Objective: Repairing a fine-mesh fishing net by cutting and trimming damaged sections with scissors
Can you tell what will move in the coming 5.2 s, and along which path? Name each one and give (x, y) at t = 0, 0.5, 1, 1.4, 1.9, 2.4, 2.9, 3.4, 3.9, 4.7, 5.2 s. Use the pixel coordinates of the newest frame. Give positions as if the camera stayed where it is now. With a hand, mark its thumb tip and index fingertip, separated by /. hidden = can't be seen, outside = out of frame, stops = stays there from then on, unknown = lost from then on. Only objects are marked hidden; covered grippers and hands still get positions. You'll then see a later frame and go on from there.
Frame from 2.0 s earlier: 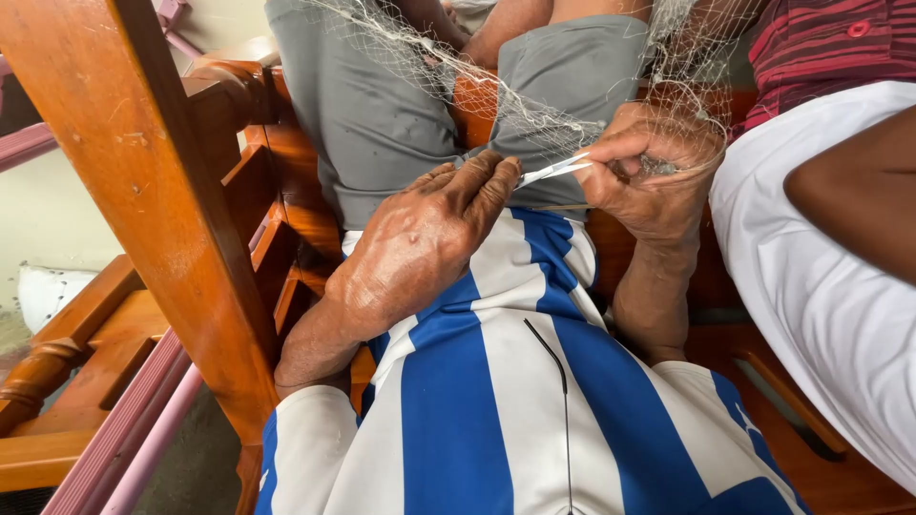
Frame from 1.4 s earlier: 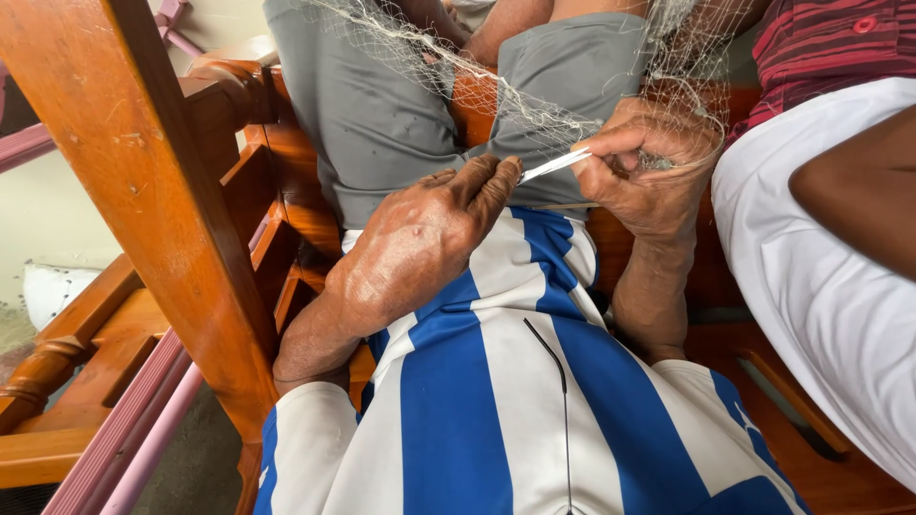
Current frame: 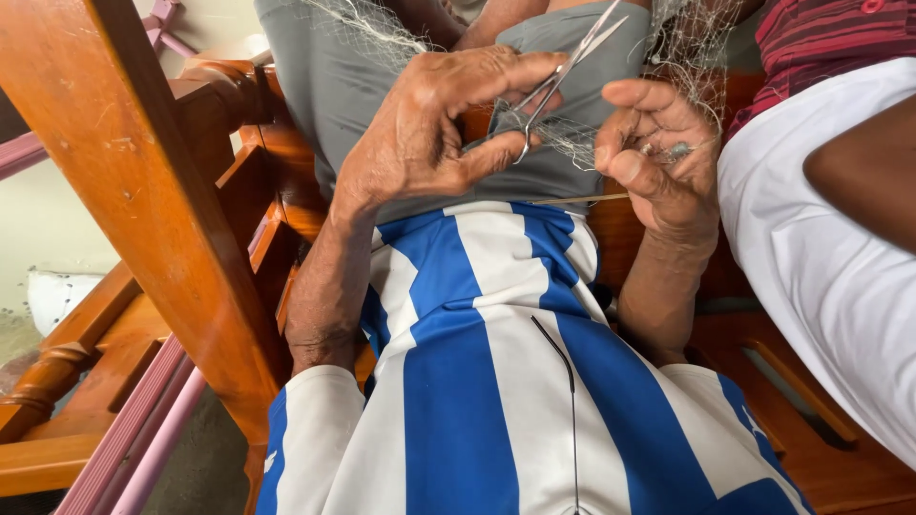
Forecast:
small metal scissors: (561, 74) (441, 109) (461, 169) (478, 208) (537, 232) (544, 221) (548, 212) (553, 203) (543, 101) (514, 155) (518, 151)
white fine-mesh fishing net: (575, 149) (535, 129) (532, 150) (543, 154) (536, 155) (529, 161) (529, 158) (530, 158) (549, 168) (536, 208) (542, 205)
left hand: (534, 144)/(564, 63) (453, 163)/(425, 103) (462, 214)/(452, 166) (469, 254)/(477, 205) (516, 275)/(534, 221) (519, 264)/(537, 215) (513, 252)/(539, 207) (503, 256)/(536, 202) (512, 150)/(550, 86) (506, 200)/(507, 149) (519, 200)/(507, 145)
right hand: (619, 161)/(609, 89) (564, 156)/(569, 91) (566, 158)/(565, 149) (603, 159)/(602, 150) (605, 167)/(609, 167) (597, 178)/(599, 181) (596, 177)/(594, 172) (599, 170)/(597, 166) (629, 162)/(635, 166) (553, 195)/(554, 169) (569, 178)/(572, 169)

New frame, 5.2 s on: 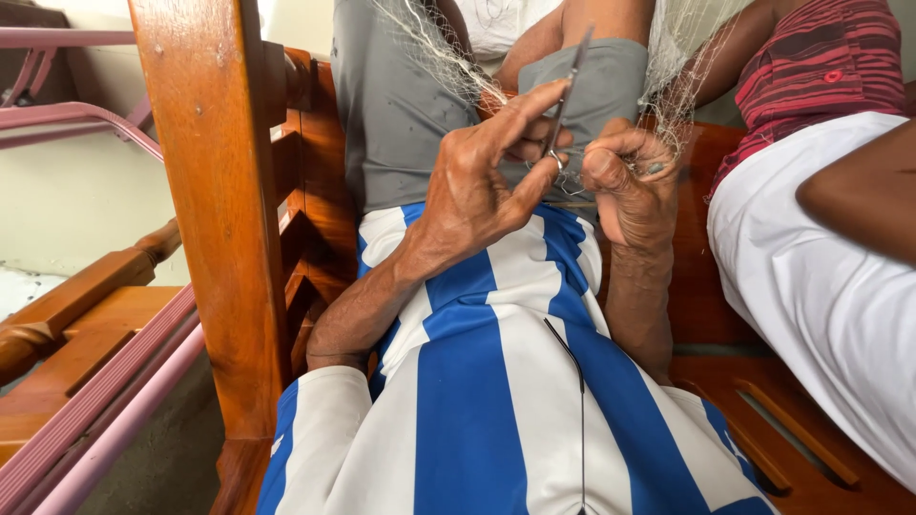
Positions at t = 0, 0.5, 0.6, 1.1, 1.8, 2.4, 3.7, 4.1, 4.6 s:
small metal scissors: (565, 100) (554, 194) (554, 191) (554, 184) (552, 176) (535, 176) (561, 168) stops
white fine-mesh fishing net: (572, 172) (562, 136) (564, 133) (563, 133) (562, 130) (563, 123) (558, 129) stops
left hand: (557, 157)/(561, 85) (522, 241)/(544, 186) (520, 235)/(543, 182) (503, 223)/(539, 173) (505, 213)/(535, 167) (496, 209)/(524, 161) (490, 203)/(546, 156) (482, 229)/(549, 162) (493, 211)/(549, 156)
right hand: (594, 158)/(596, 154) (594, 158)/(597, 156) (594, 162)/(599, 157) (586, 155)/(596, 154) (586, 150)/(589, 152) (619, 148)/(622, 153) (606, 150)/(617, 160) (607, 151)/(614, 158) (603, 145)/(613, 149)

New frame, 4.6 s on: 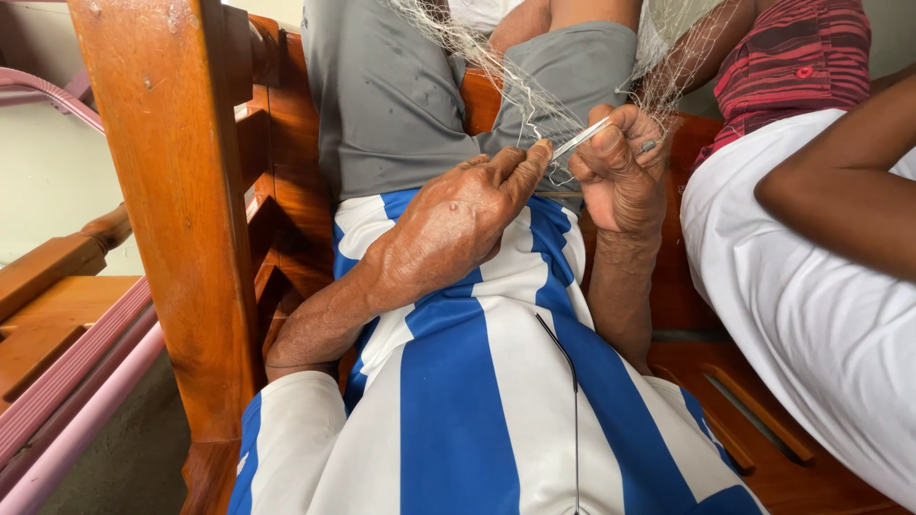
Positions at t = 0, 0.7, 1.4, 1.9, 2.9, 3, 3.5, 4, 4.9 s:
small metal scissors: (558, 152) (564, 168) (551, 169) (552, 160) (562, 157) (549, 111) (485, 55) (472, 150) (527, 114)
white fine-mesh fishing net: (547, 109) (551, 109) (552, 117) (550, 117) (555, 118) (570, 119) (557, 143) (550, 198) (568, 208)
left hand: (482, 199)/(543, 143) (529, 211)/(568, 156) (507, 211)/(549, 156) (504, 200)/(546, 148) (502, 193)/(551, 154) (515, 153)/(541, 106) (471, 86)/(506, 58) (471, 206)/(488, 149) (546, 168)/(543, 103)
right hand: (597, 133)/(608, 138) (604, 132)/(612, 135) (601, 146)/(610, 139) (589, 151)/(598, 145) (605, 142)/(610, 139) (634, 129)/(629, 141) (637, 121)/(640, 131) (605, 142)/(602, 139) (627, 161)/(606, 161)

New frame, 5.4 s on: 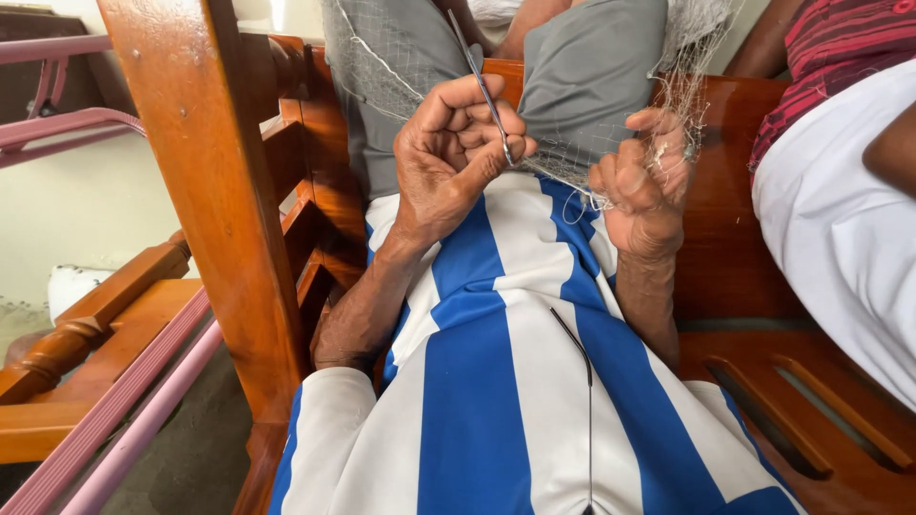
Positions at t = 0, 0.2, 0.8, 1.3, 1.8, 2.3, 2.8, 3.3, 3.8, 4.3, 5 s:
small metal scissors: (484, 89) (477, 91) (527, 95) (590, 98) (605, 81) (584, 75) (590, 35) (617, 39) (593, 92) (614, 57) (626, 86)
white fine-mesh fishing net: (565, 175) (561, 171) (579, 165) (587, 170) (585, 175) (579, 180) (578, 160) (593, 170) (596, 179) (593, 180) (617, 173)
left hand: (517, 144)/(499, 88) (511, 143)/(493, 90) (547, 141)/(530, 86) (593, 130)/(599, 69) (593, 126)/(621, 73) (576, 129)/(581, 91) (590, 105)/(599, 50) (598, 123)/(619, 61) (594, 156)/(595, 88) (597, 132)/(621, 72) (607, 158)/(624, 96)
right hand: (620, 174)/(635, 129) (607, 172)/(634, 121) (691, 132)/(695, 121) (683, 134)/(683, 122) (667, 135)/(667, 123) (597, 147)/(593, 140) (624, 131)/(613, 134) (646, 131)/(636, 140) (640, 146)/(631, 145) (646, 144)/(638, 138) (647, 139)/(637, 129)

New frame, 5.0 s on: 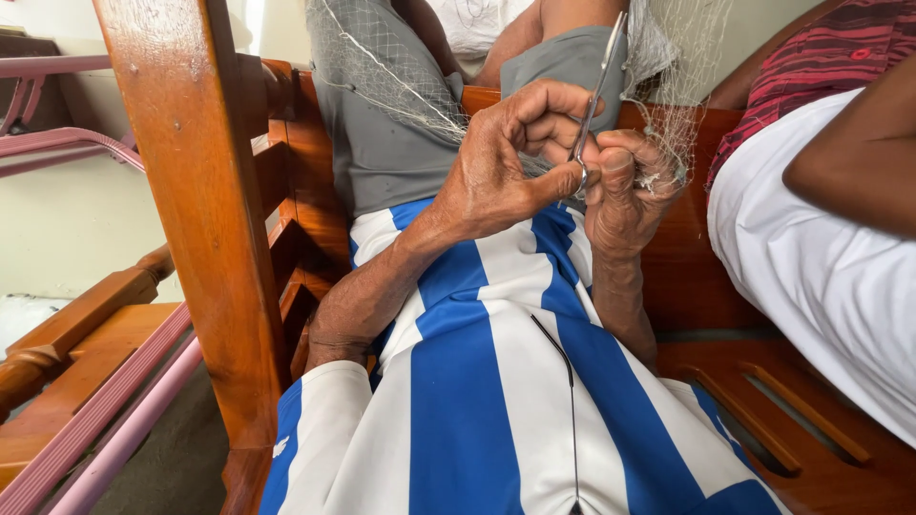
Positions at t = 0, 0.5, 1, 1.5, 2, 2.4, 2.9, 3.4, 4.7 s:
small metal scissors: (595, 103) (582, 80) (608, 91) (557, 185) (587, 229) (578, 223) (586, 233) (576, 225) (579, 197)
white fine-mesh fishing net: (590, 183) (578, 187) (582, 189) (569, 183) (558, 177) (554, 167) (562, 163) (557, 165) (547, 162)
left hand: (581, 167)/(594, 111) (582, 146)/(587, 96) (603, 155)/(609, 98) (563, 240)/(566, 173) (570, 292)/(612, 228) (567, 288)/(599, 217) (565, 301)/(612, 237) (568, 270)/(586, 203) (545, 244)/(577, 180)
right hand: (615, 154)/(606, 146) (632, 152)/(608, 141) (629, 148)/(606, 137) (661, 143)/(645, 134) (658, 128)/(646, 121) (644, 142)/(625, 120) (633, 142)/(623, 120) (641, 144)/(619, 125) (646, 148)/(621, 131)

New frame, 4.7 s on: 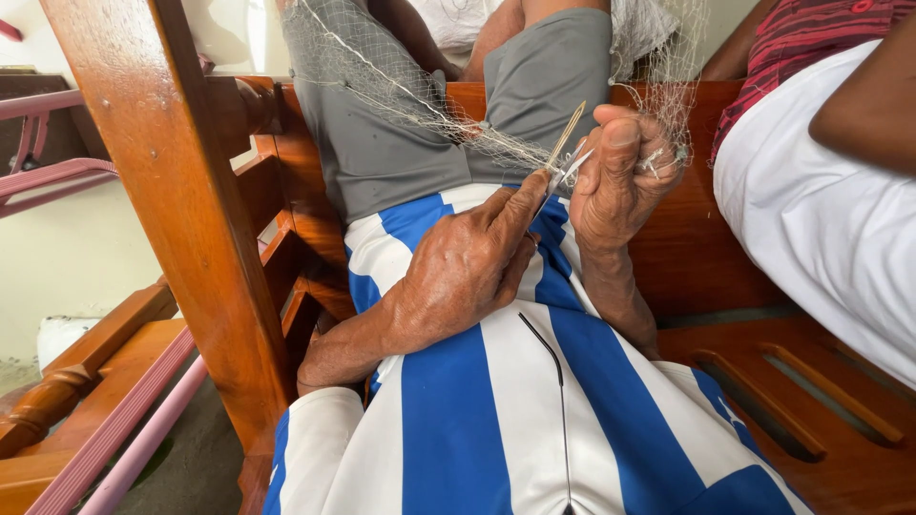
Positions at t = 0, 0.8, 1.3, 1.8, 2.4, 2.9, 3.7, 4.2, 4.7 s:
small metal scissors: (552, 186) (555, 182) (545, 185) (580, 242) (585, 236) stops
left hand: (523, 235)/(548, 168) (523, 233)/(549, 167) (514, 235)/(533, 171) (564, 315)/(603, 229) (562, 300)/(614, 231) (560, 294)/(611, 226) stops
right hand: (623, 129)/(598, 113) (620, 123)/(597, 108) (622, 125)/(600, 109) (653, 122)/(628, 108) (648, 116)/(623, 110) (648, 118)/(616, 112) stops

